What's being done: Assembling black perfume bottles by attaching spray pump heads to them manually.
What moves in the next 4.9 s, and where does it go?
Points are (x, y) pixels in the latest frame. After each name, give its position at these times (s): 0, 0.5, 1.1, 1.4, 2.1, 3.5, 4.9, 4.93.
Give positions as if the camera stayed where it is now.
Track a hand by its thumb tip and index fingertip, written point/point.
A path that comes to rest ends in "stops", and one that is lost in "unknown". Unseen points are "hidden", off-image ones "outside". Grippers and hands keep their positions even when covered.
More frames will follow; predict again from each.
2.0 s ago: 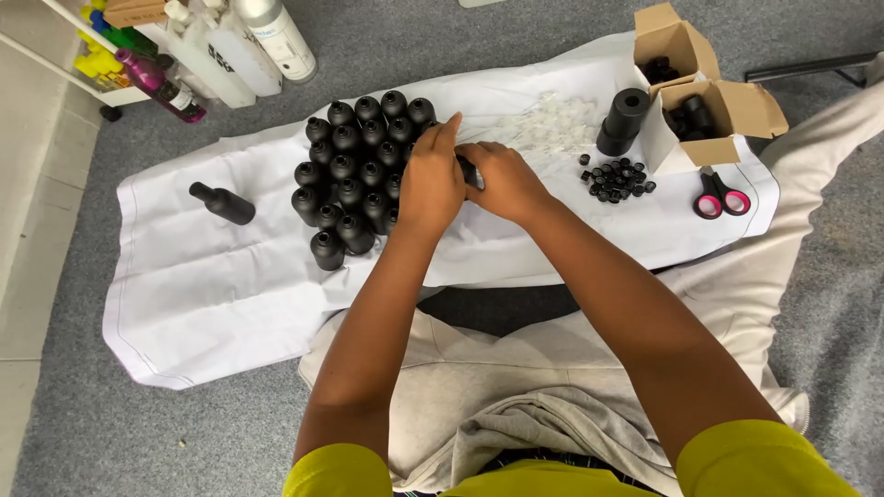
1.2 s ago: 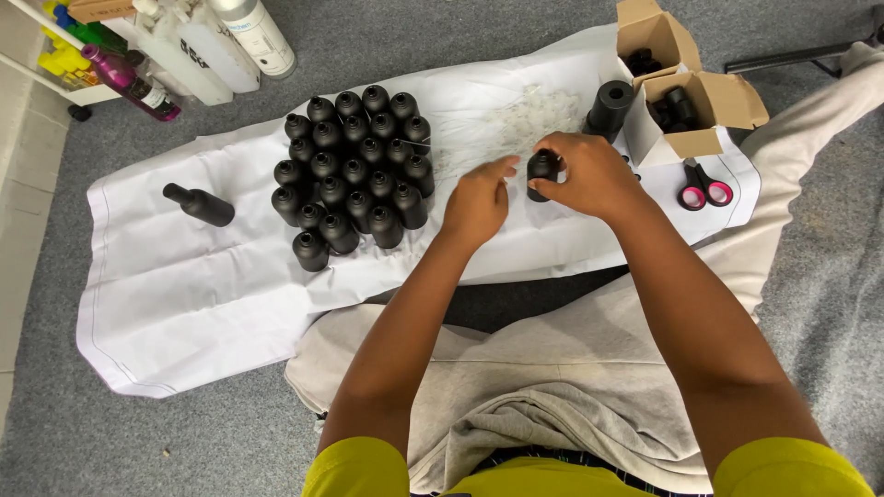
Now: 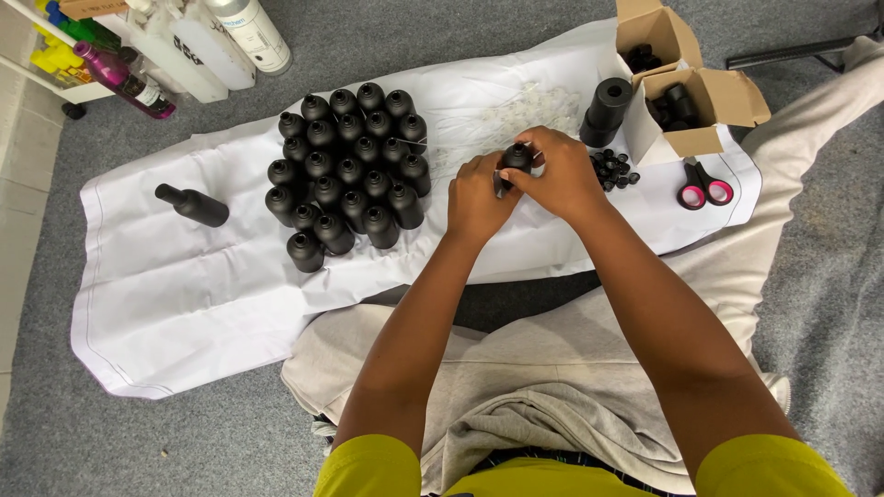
black perfume bottle: (514, 164) (515, 157) (517, 165) (510, 171) (510, 145) (514, 158) (534, 149) (533, 150)
left hand: (516, 185)/(504, 153) (522, 179)/(508, 136) (513, 159)/(515, 139) (534, 182)/(520, 137) (501, 147)/(513, 136) (519, 162)/(504, 129) (504, 183)/(515, 164) (503, 182)/(514, 164)
right hand: (508, 171)/(518, 139) (514, 154)/(524, 134) (542, 135)/(531, 144) (531, 146)/(524, 146) (534, 143)/(524, 134) (535, 143)/(526, 135) (530, 159)/(545, 126) (529, 162)/(544, 128)

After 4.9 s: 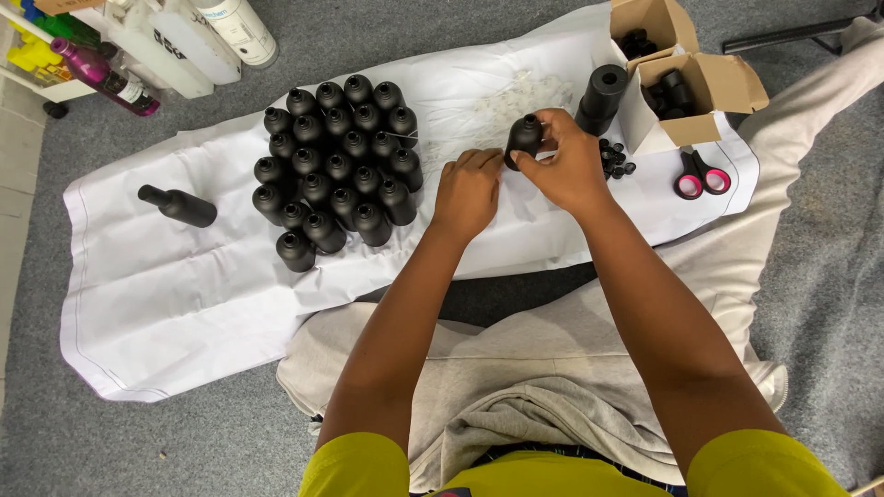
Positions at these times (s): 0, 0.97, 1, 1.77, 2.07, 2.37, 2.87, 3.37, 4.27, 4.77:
black perfume bottle: (522, 142) (508, 159) (508, 160) (507, 164) stops
spray pump with clear dip tube: hidden hidden hidden hidden hidden hidden hidden (510, 95) (560, 99) (573, 69)
left hand: (494, 176)/(504, 157) (513, 179)/(500, 146) (512, 178)/(501, 147) (519, 186)/(501, 151) (521, 186)/(500, 148) (521, 184)/(501, 150) (520, 188)/(500, 149) (475, 179)/(487, 143) (476, 145)/(474, 137) (485, 158)/(485, 149)
right hand: (519, 155)/(533, 120) (504, 171)/(522, 145) (503, 171)/(522, 146) (506, 153)/(527, 131) (565, 62)/(554, 54) (560, 63)/(550, 63) (549, 87)/(554, 91) (527, 96)/(511, 95) (558, 91)/(562, 85) (564, 77)/(561, 57)

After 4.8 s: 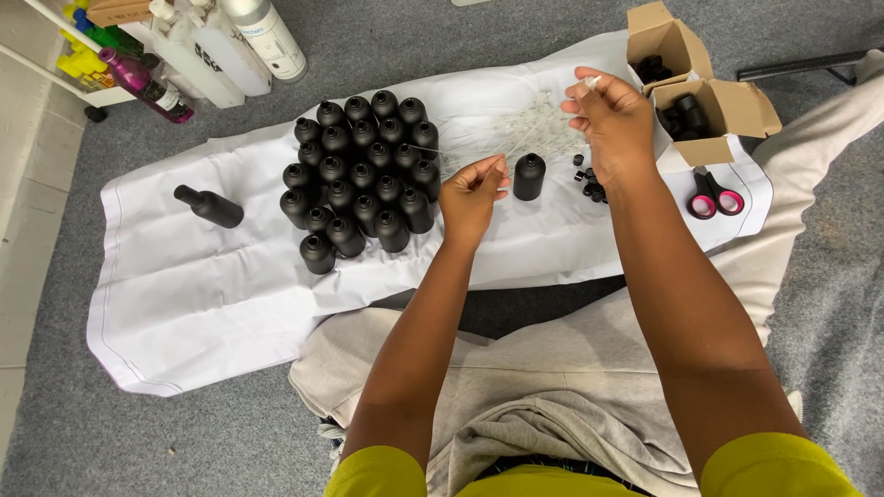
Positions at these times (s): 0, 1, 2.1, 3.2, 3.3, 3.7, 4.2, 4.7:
black perfume bottle: (529, 177) (522, 174) (524, 168) (494, 165) stops
spray pump with clear dip tube: (590, 86) (596, 72) (562, 89) (518, 96) (520, 96) (519, 100) (518, 105) (507, 117)
left hand: (501, 167)/(501, 158) (534, 190)/(515, 158) (538, 183)/(520, 152) (511, 176)/(494, 153) stops
right hand: (580, 92)/(578, 74) (584, 84)/(585, 55) (558, 99)/(549, 80) (516, 106)/(508, 87) (516, 104)/(508, 87) (515, 110)/(509, 90) (518, 114)/(509, 98) (511, 121)/(495, 107)

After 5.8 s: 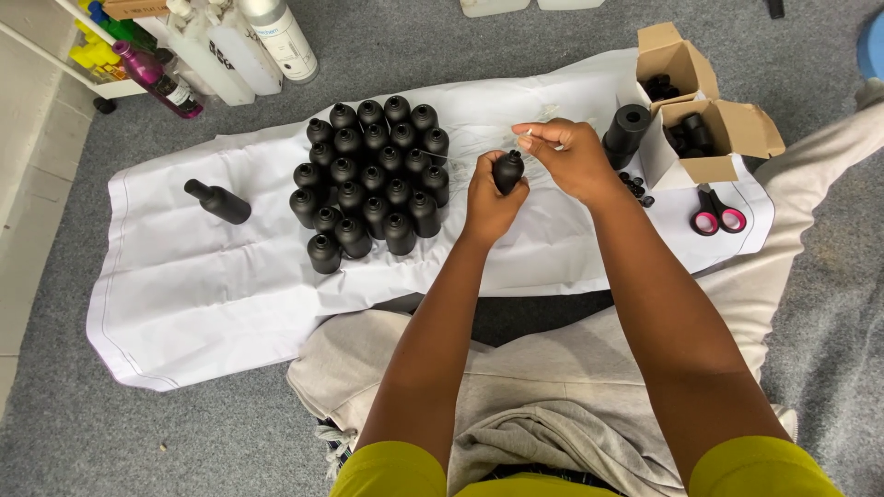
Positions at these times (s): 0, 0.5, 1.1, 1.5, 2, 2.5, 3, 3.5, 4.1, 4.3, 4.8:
spray pump with clear dip tube: (525, 135) (514, 142) (520, 145) (513, 145) (520, 149) (516, 147) (514, 149) stops
left hand: (524, 182)/(509, 160) (525, 180)/(509, 160) (526, 181)/(510, 158) (526, 179)/(507, 157) (528, 179)/(509, 157) (523, 182)/(507, 157) (522, 181)/(507, 157) (519, 181)/(505, 160) (520, 183)/(505, 160) (520, 182)/(506, 156) (519, 172)/(509, 139)
right hand: (521, 143)/(515, 127) (523, 135)/(512, 131) (528, 141)/(520, 130) (518, 139)/(511, 132) (528, 139)/(516, 137) (525, 139)/(510, 138) (522, 142)/(507, 142) (517, 146)/(503, 144) (514, 152)/(502, 146) (514, 151)/(503, 144) (507, 154)/(505, 147)

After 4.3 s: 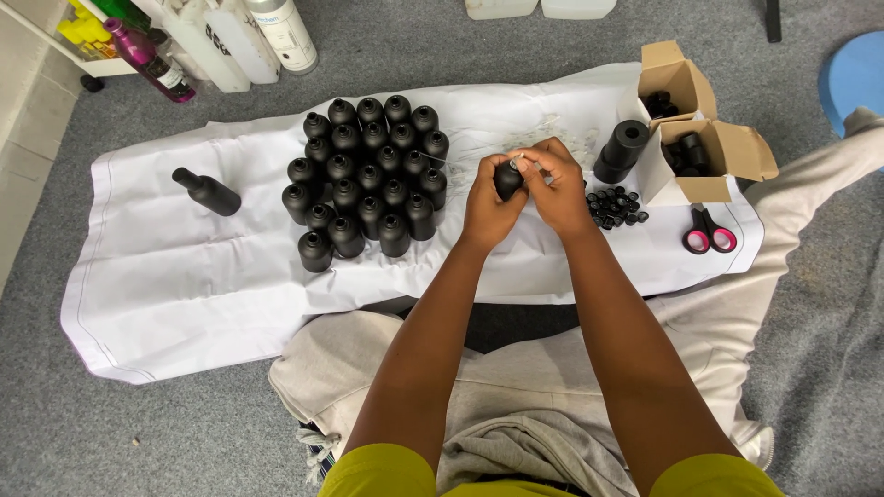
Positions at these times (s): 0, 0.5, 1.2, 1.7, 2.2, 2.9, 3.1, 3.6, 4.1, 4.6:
small black spray nozzle head: hidden hidden hidden hidden hidden hidden hidden hidden (673, 68) (688, 49)
right hand: (521, 159)/(510, 152) (513, 162)/(512, 155) (512, 158)/(510, 147) (513, 159)/(513, 152) (519, 163)/(512, 152) (674, 92)/(665, 87) (670, 91)/(678, 99) (676, 95)/(682, 87) (691, 68)/(685, 59) (686, 54)/(692, 41)

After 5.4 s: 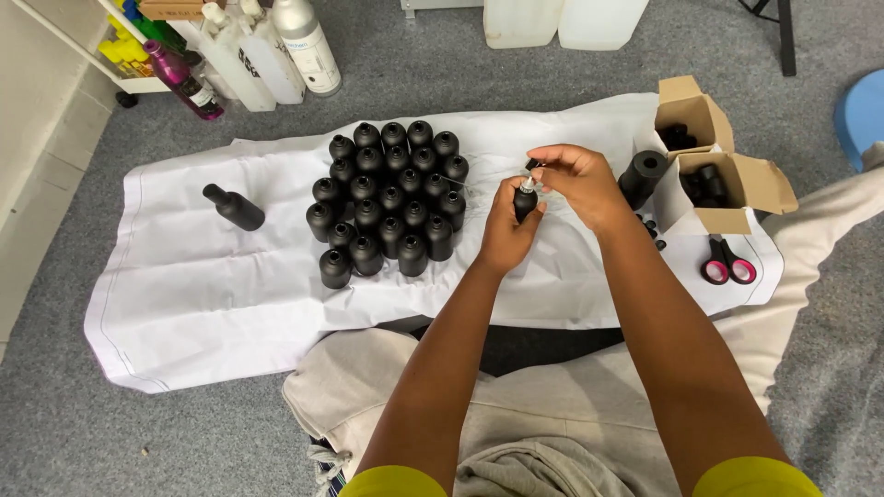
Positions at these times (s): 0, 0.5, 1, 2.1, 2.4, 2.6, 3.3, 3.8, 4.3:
small black spray nozzle head: (532, 164) (529, 175) (530, 180) (529, 183) (526, 183) (523, 183) (523, 185) (526, 183) (531, 181)
left hand: (543, 203)/(533, 183) (543, 206)/(532, 188) (543, 205)/(534, 187) (544, 206)/(534, 186) (539, 200)/(532, 183) (535, 198)/(532, 184) (526, 189)/(533, 185) (528, 191)/(533, 187) (534, 193)/(535, 185)
right hand: (533, 176)/(532, 154) (535, 184)/(529, 163) (533, 191)/(530, 169) (537, 189)/(530, 179) (537, 185)/(530, 181) (538, 186)/(532, 186) (536, 181)/(530, 192) (539, 180)/(534, 186) (641, 193)/(637, 145)

